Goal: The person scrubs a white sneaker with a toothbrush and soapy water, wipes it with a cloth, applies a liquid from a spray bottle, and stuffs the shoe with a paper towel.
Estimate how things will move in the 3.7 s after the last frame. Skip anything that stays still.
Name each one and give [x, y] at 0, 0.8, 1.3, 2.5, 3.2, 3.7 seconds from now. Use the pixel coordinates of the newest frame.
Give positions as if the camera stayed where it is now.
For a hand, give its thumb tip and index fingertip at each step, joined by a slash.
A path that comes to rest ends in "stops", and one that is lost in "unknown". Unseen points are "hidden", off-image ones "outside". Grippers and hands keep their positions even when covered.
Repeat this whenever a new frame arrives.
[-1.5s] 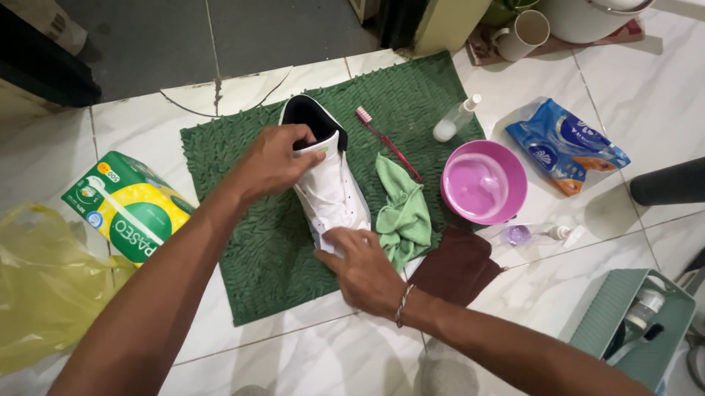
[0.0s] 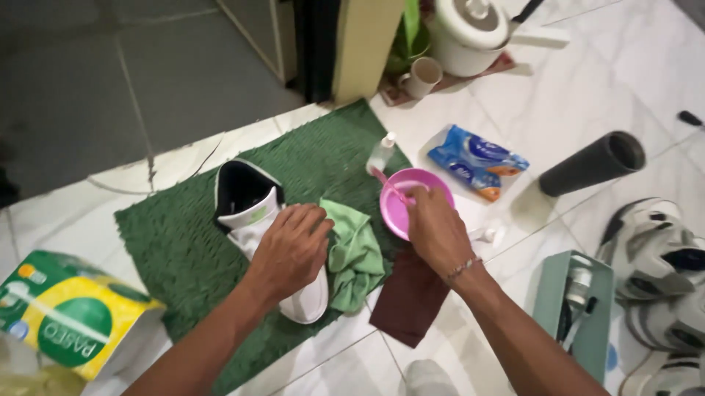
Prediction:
pink toothbrush: [397, 191] [422, 225] [393, 223] [299, 268] [304, 261] [416, 212]
left hand: [324, 243]/[329, 224] [353, 229]/[356, 207] [319, 211]/[319, 190] [251, 207]/[238, 203] [256, 208]/[242, 207] [273, 196]/[256, 185]
right hand: [410, 206]/[411, 197] [428, 249]/[428, 233] [413, 247]/[408, 234] [323, 254]/[313, 254] [324, 248]/[323, 247] [427, 219]/[430, 216]

